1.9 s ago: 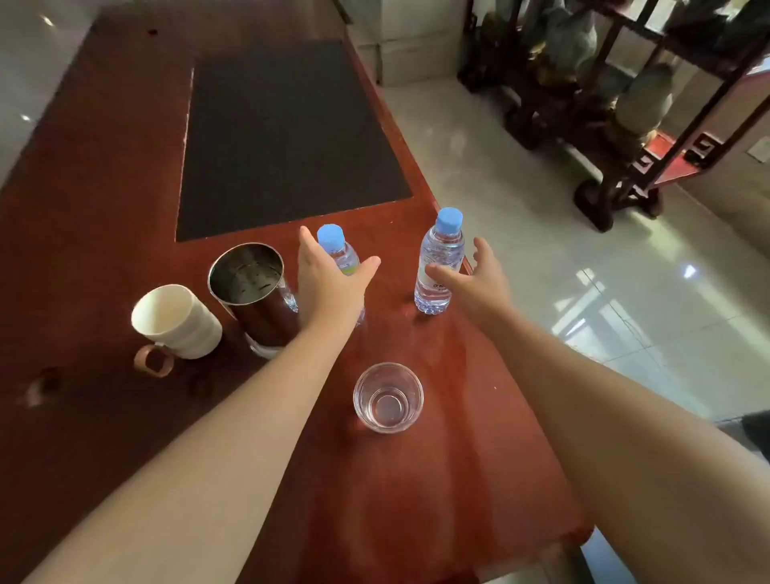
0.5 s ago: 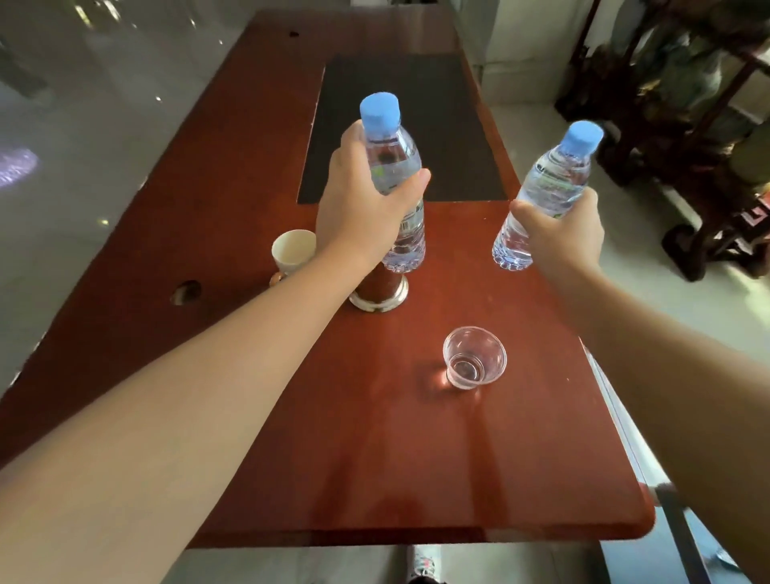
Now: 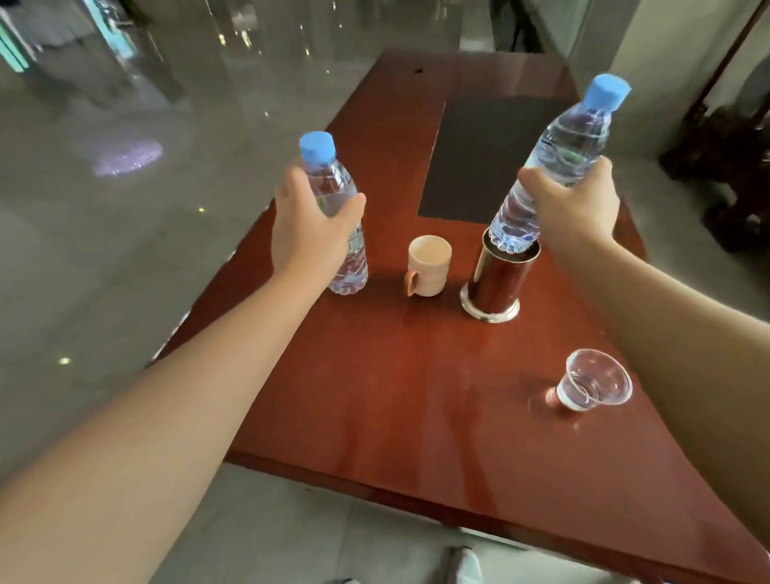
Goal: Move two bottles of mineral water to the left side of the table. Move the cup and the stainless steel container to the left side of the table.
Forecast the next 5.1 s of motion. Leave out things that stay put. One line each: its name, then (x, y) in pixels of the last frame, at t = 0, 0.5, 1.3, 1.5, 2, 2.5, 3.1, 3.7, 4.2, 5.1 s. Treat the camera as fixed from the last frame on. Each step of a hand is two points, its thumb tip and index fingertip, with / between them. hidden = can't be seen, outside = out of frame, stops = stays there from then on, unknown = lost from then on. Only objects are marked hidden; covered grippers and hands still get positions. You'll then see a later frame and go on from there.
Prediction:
water bottle with blue cap: (337, 217) (201, 325) (175, 368) (174, 368) (171, 379) stops
water bottle with blue cap: (555, 166) (338, 235) (228, 293) (227, 293) (230, 302) stops
cream mug with brown handle: (428, 265) (428, 265) (428, 265) (428, 265) (428, 265) (428, 265) (429, 263) (427, 267) (317, 329) (236, 410)
stainless steel container: (499, 275) (499, 275) (499, 275) (499, 275) (499, 275) (499, 275) (499, 275) (498, 271) (401, 251) (293, 305)
left hand: (358, 194)/(315, 177) (213, 306)/(176, 307) (182, 350)/(138, 355) (189, 350)/(135, 351) (236, 383)/(200, 401) (449, 257)/(403, 234) (456, 270)/(402, 241) (452, 261)/(412, 245) (345, 321)/(296, 315) (255, 394)/(196, 401)
right hand: (531, 164)/(562, 157) (315, 242)/(344, 225) (206, 307)/(231, 285) (208, 310)/(229, 284) (282, 287)/(307, 242) (516, 221)/(549, 192) (498, 266)/(553, 244) (486, 260)/(524, 238) (388, 244)/(417, 212) (267, 310)/(299, 256)

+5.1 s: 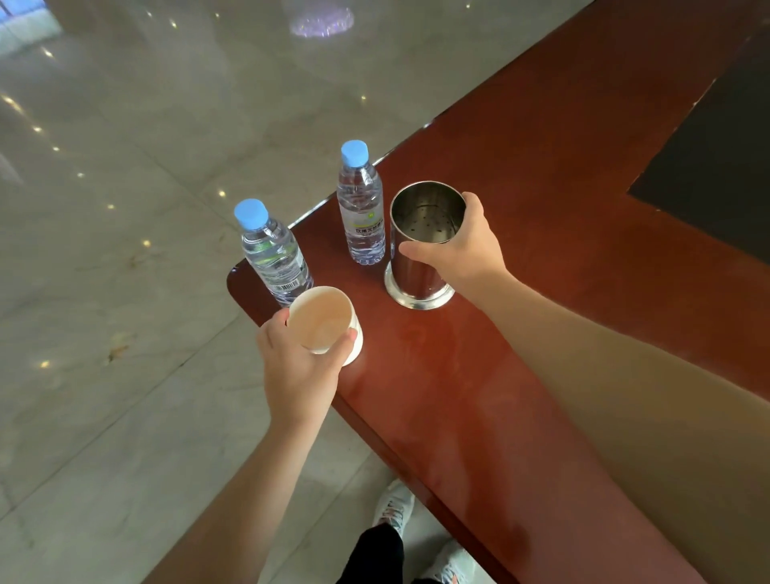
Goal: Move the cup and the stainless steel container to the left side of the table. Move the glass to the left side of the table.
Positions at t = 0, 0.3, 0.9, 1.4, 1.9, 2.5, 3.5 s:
stainless steel container: (423, 243) (422, 245) (412, 261) stops
clear plastic cup: outside outside outside outside outside outside (519, 211)
left hand: (352, 331)/(294, 307) (362, 332)/(299, 305) (498, 353)/(449, 302) outside/(744, 483) outside (762, 551)/outside (525, 441)/(495, 398)
right hand: (401, 243)/(461, 191) (397, 248)/(466, 190) (518, 244)/(581, 193) outside outside outside (501, 223)/(527, 203)

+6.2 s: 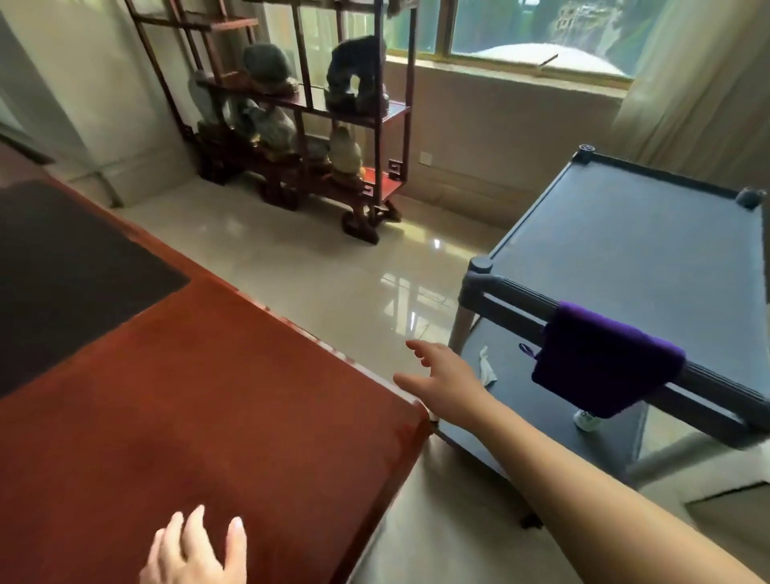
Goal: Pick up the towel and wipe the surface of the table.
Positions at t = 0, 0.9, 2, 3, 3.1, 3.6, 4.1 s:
purple towel: (605, 359) (588, 357) (435, 377) (336, 535) (333, 525) (279, 384) (238, 453)

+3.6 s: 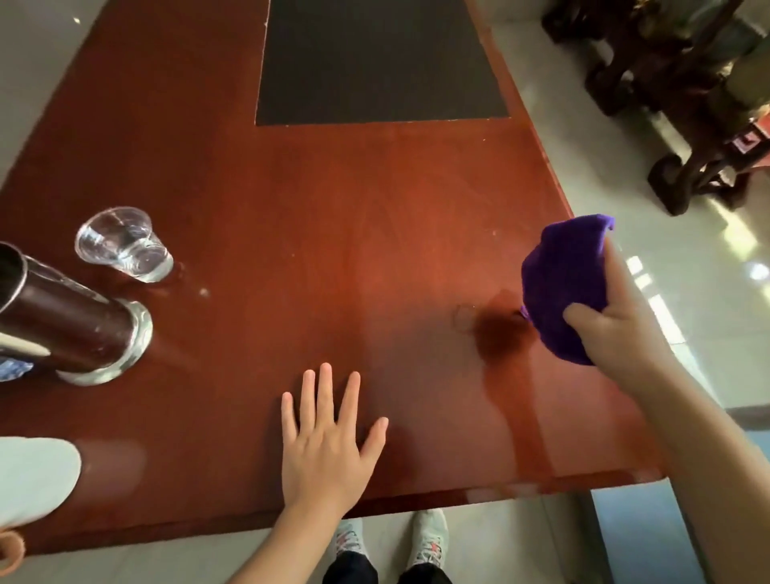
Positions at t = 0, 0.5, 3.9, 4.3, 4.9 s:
purple towel: (568, 287) (463, 309) (434, 192) (367, 226) (452, 305)
right hand: (570, 315)/(580, 235) (454, 294)/(457, 268) (386, 176)/(391, 160) (321, 233)/(315, 213) (408, 323)/(403, 306)

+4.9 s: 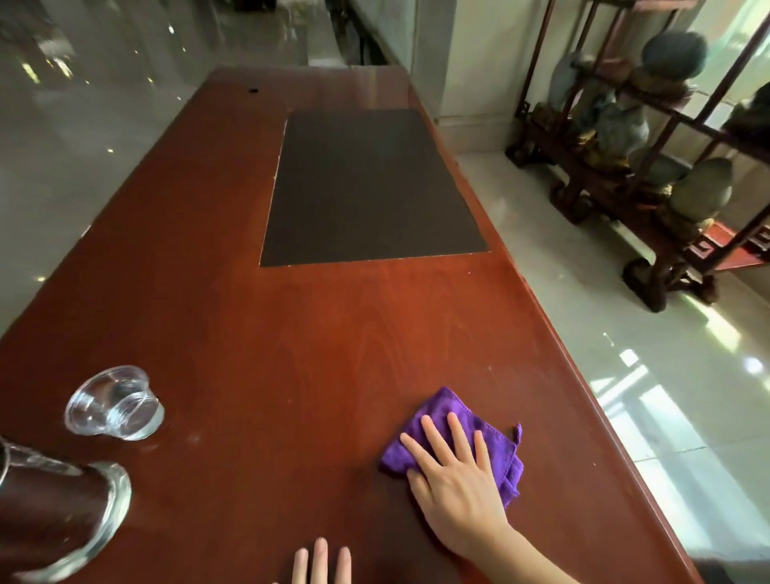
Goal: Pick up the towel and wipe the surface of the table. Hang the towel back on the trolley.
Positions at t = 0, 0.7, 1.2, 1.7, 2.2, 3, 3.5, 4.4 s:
purple towel: (455, 449) (508, 485) (592, 516) outside hidden hidden outside outside
left hand: (407, 549)/(403, 520) outside/(339, 547) outside/(582, 507) outside unknown
right hand: (410, 479)/(403, 454) (524, 440)/(500, 431) (629, 465)/(562, 443) outside unknown

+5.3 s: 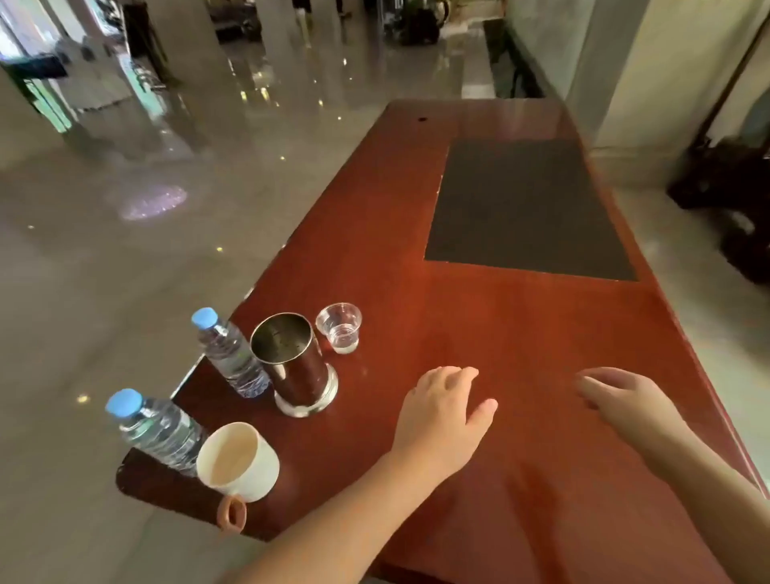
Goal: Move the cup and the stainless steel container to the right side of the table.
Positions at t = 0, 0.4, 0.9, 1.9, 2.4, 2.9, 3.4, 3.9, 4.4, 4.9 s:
cream mug with brown handle: (238, 462) (238, 462) (238, 462) (235, 458) (334, 415) (546, 339) (601, 305) (600, 293) stops
stainless steel container: (294, 362) (294, 362) (294, 362) (289, 364) (404, 363) (644, 362) (703, 320) (696, 296) (690, 294) (688, 295)
left hand: (490, 394)/(473, 364) (364, 414)/(338, 393) (267, 464)/(185, 479) (270, 461)/(221, 447) (361, 440)/(322, 405) (568, 359)/(528, 316) (619, 317)/(575, 286) (615, 305)/(573, 275) (618, 306)/(570, 272) (556, 317)/(519, 306)
right hand: (575, 384)/(571, 386) (415, 369)/(418, 353) (316, 386)/(331, 341) (271, 380)/(295, 327) (397, 381)/(417, 328) (623, 368)/(670, 332) (682, 317)/(724, 299) (676, 292)/(719, 276) (666, 295)/(709, 276) (671, 335)/(686, 328)

